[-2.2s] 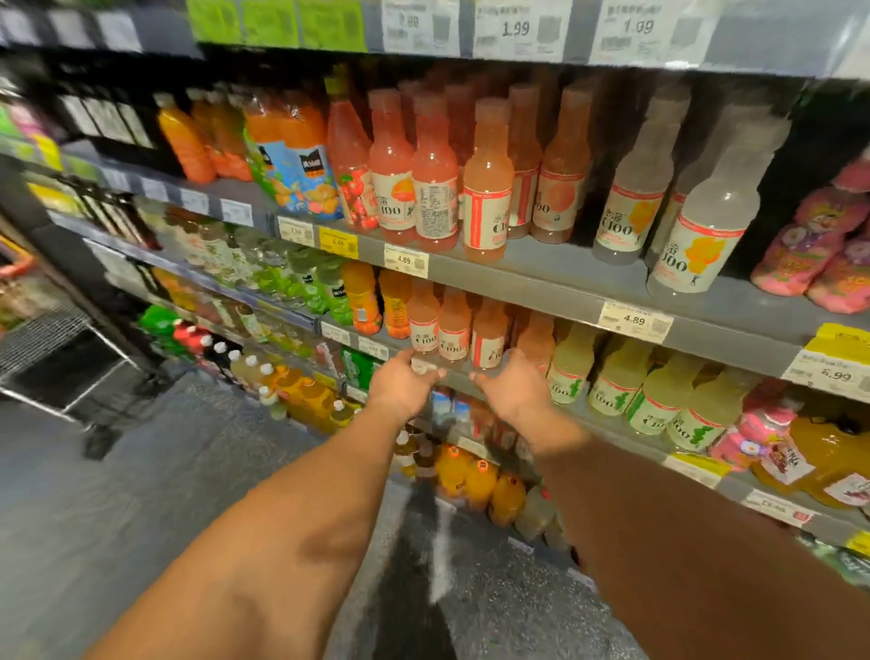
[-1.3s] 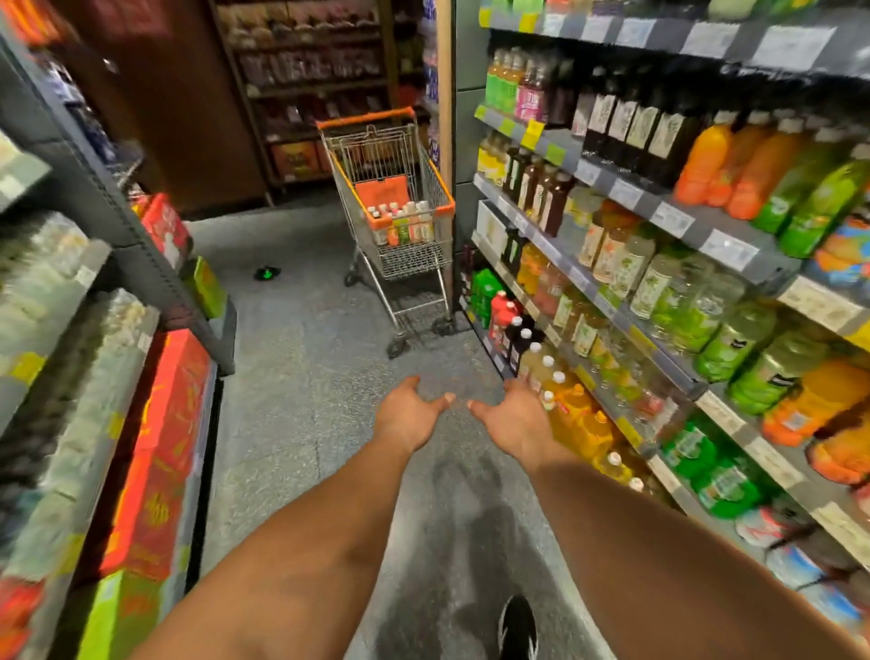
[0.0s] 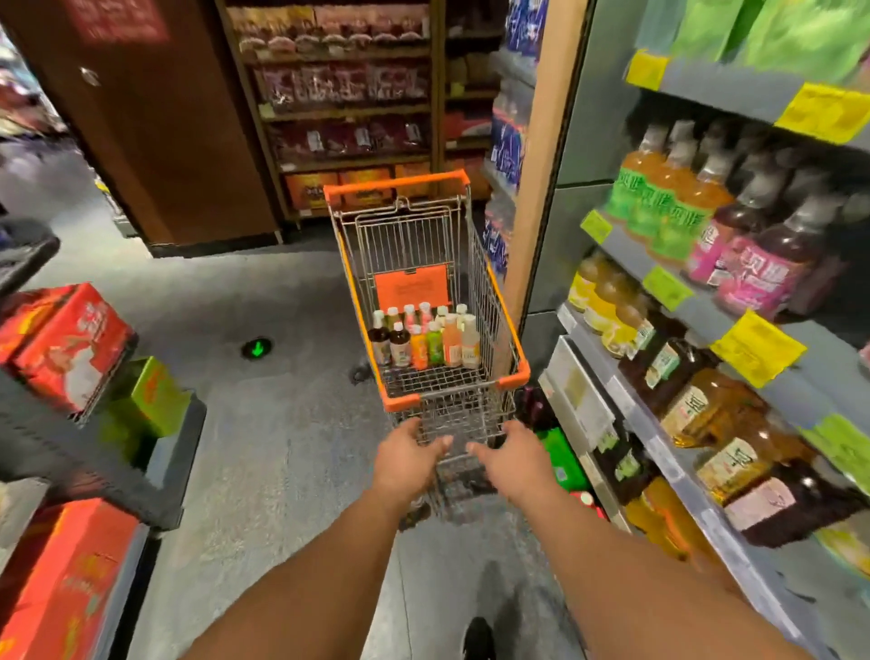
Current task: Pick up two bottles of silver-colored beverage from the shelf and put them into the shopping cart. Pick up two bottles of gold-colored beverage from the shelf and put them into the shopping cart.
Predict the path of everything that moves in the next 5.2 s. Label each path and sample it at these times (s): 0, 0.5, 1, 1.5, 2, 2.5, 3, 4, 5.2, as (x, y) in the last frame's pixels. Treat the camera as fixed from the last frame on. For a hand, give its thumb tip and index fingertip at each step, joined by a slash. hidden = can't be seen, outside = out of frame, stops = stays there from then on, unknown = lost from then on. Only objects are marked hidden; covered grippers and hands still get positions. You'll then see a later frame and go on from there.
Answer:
peach-colored C100 drink bottle: (453, 342) (453, 342) (453, 342) (453, 342) (452, 339) (446, 324) (431, 248) outside hidden
cloudy white C100 drink bottle: (470, 342) (470, 342) (470, 342) (470, 342) (471, 339) (466, 324) (458, 258) outside hidden
left hand: (451, 435)/(424, 418) (428, 328)/(402, 327) (435, 309)/(417, 311) (450, 325)/(444, 322) (455, 329)/(451, 329) (451, 317)/(448, 312) (440, 239)/(430, 237) outside unknown
right hand: (467, 442)/(499, 431) (444, 331)/(471, 330) (449, 319)/(468, 322) (458, 335)/(470, 333) (462, 334)/(476, 334) (457, 320)/(463, 321) (451, 245)/(467, 250) unknown

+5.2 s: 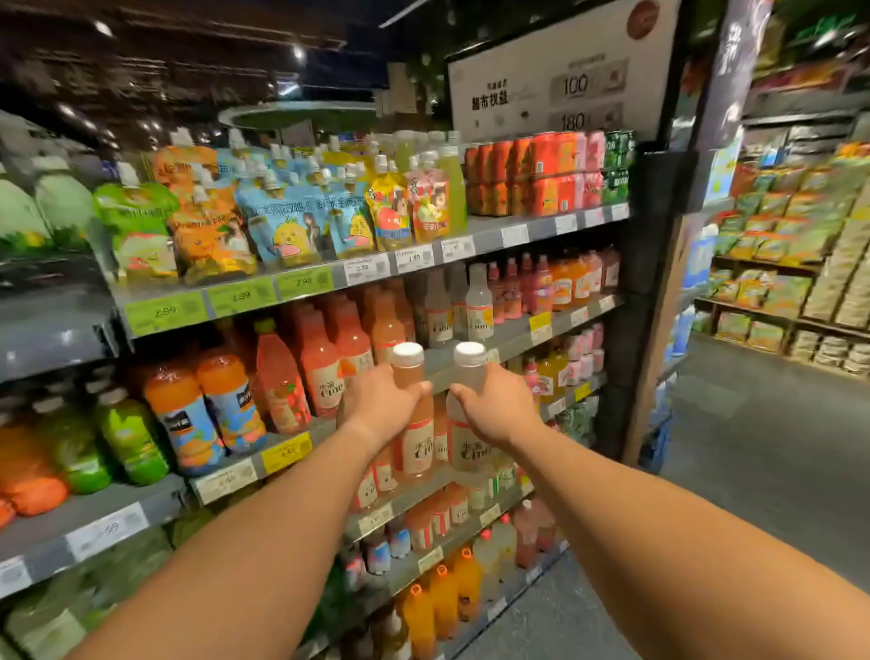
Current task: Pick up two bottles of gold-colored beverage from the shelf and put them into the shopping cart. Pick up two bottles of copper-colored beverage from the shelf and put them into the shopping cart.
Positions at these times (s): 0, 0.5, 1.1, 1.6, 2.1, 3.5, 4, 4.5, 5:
peach-colored C100 drink bottle: (413, 412) (442, 336) (446, 315) (431, 326) (433, 325) hidden hidden hidden hidden
cloudy white C100 drink bottle: (470, 410) (477, 332) (465, 307) (457, 313) (456, 315) hidden hidden hidden hidden
left hand: (429, 381)/(409, 384) (453, 308)/(436, 315) (449, 293)/(437, 299) (435, 303)/(413, 317) (439, 309)/(405, 314) unknown
right hand: (455, 382)/(476, 382) (466, 308)/(480, 309) (456, 288)/(464, 288) (440, 298)/(460, 305) (444, 299)/(456, 299) outside unknown

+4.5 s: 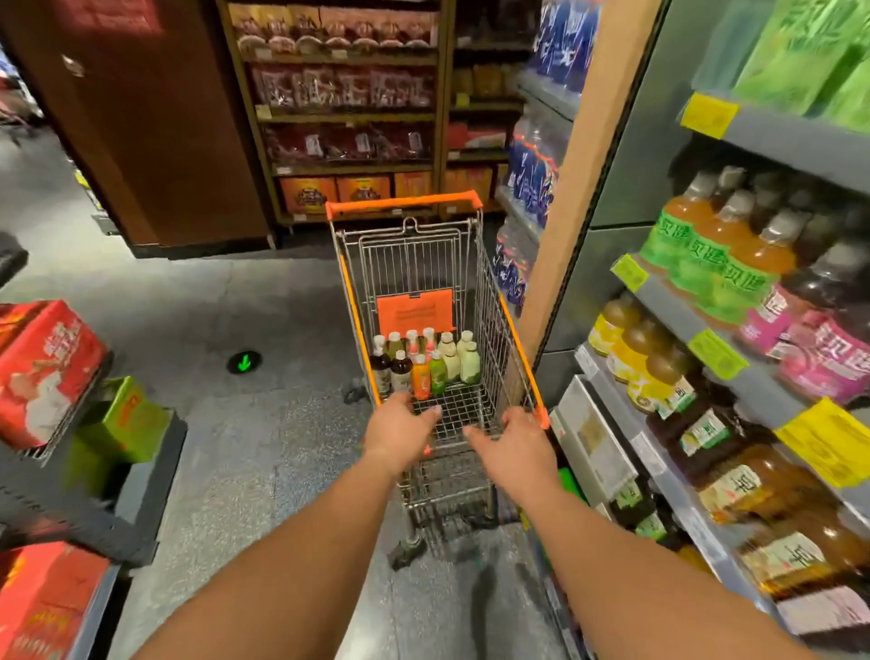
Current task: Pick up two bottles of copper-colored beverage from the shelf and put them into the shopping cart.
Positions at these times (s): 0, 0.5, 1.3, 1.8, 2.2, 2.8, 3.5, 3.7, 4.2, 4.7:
small orange juice bottle: (421, 377) (421, 377) (422, 365) (424, 368) (426, 343) (464, 268) outside hidden hidden hidden
small green juice bottle: (438, 373) (438, 373) (438, 366) (440, 367) (445, 352) (505, 291) outside hidden hidden hidden
left hand: (440, 406)/(409, 393) (431, 351)/(416, 349) (427, 362)/(420, 367) (427, 364)/(423, 367) (426, 346)/(425, 345) (483, 267)/(474, 273) outside unknown
right hand: (467, 422)/(502, 420) (441, 359)/(464, 362) (434, 365)/(443, 368) (432, 369)/(442, 362) (436, 350)/(447, 348) (494, 279)/(519, 279) outside unknown

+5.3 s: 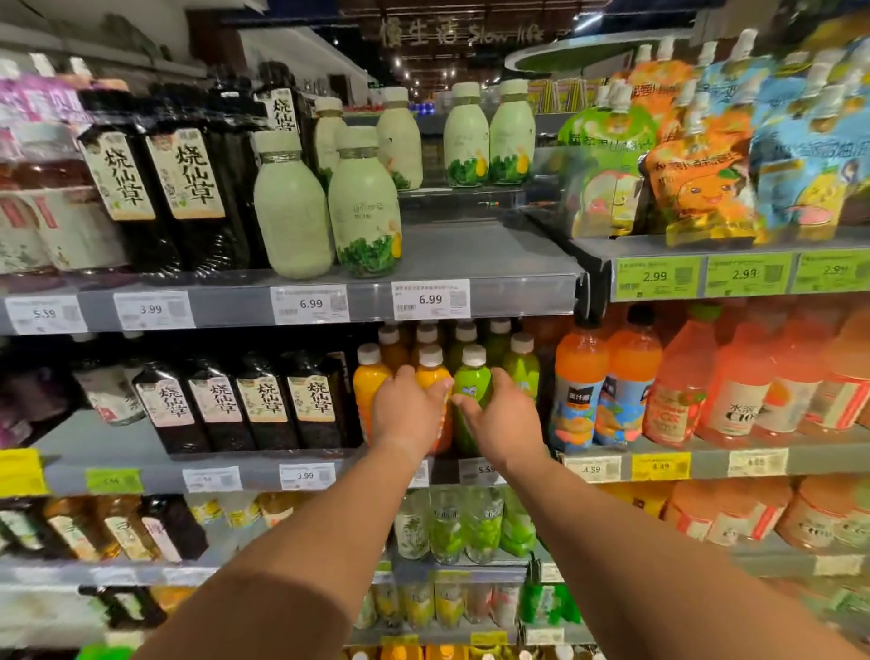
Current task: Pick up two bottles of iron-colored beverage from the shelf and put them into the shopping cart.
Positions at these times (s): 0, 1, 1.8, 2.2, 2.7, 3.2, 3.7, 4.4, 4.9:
left hand: (444, 376)/(415, 383) outside outside outside outside outside outside outside outside
right hand: (458, 392)/(488, 384) outside outside outside outside outside outside outside outside

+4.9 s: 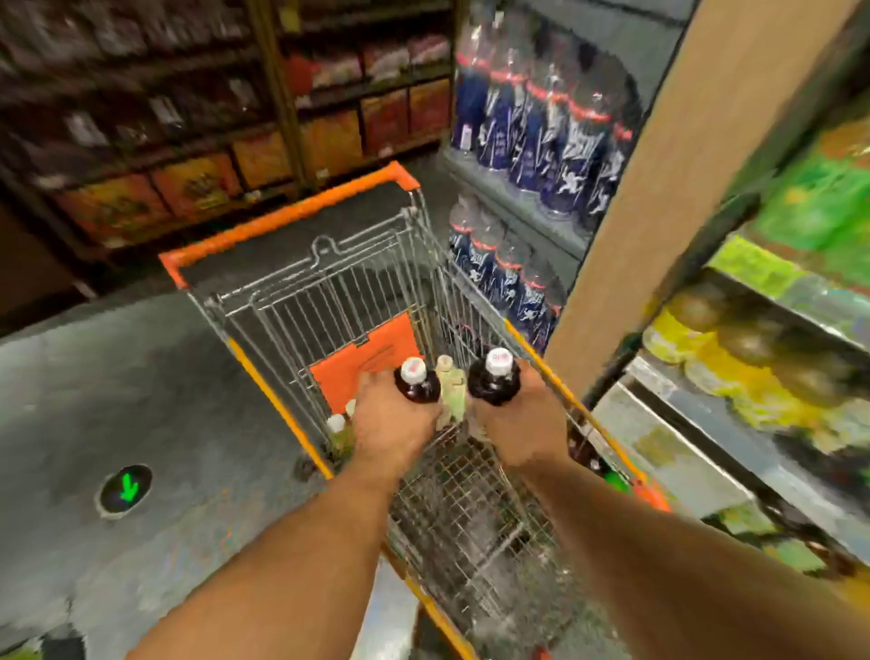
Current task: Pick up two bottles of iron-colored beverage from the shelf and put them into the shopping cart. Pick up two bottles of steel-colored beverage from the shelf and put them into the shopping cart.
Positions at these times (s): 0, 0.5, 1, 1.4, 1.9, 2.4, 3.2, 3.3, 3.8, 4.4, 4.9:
dark drink bottle with white label: (417, 386) (700, 442) hidden hidden outside outside outside stops
dark drink bottle with white label: (493, 385) outside hidden hidden hidden outside outside stops
left hand: (444, 399)/(417, 388) (747, 482)/(690, 424) unknown
right hand: (470, 394)/(497, 379) (859, 482)/outside unknown

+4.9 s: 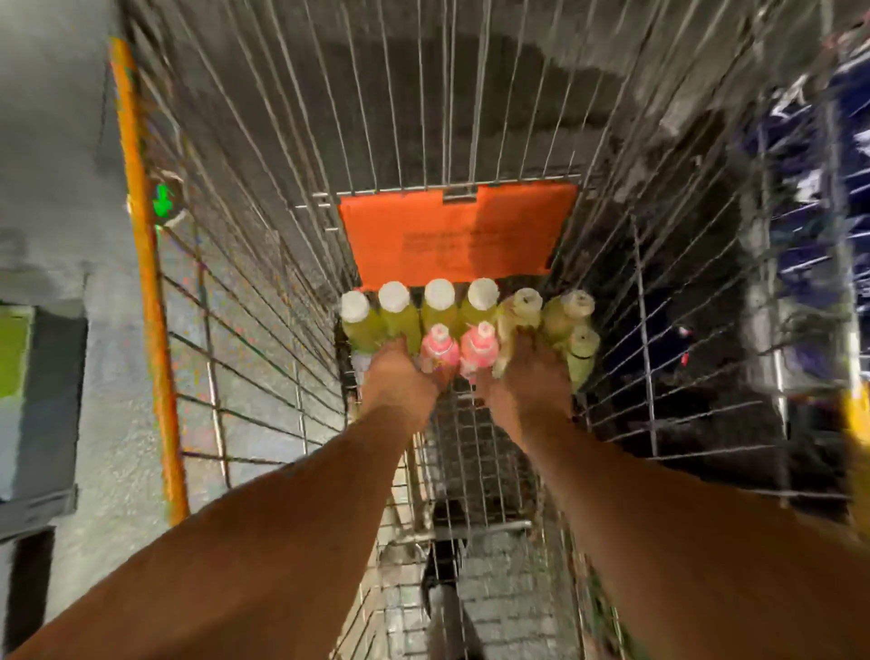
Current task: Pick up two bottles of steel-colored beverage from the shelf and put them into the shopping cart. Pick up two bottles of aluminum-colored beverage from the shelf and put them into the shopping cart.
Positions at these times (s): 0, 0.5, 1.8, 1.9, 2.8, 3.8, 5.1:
right hand: (478, 365)/(514, 336) (464, 356)/(488, 351) unknown

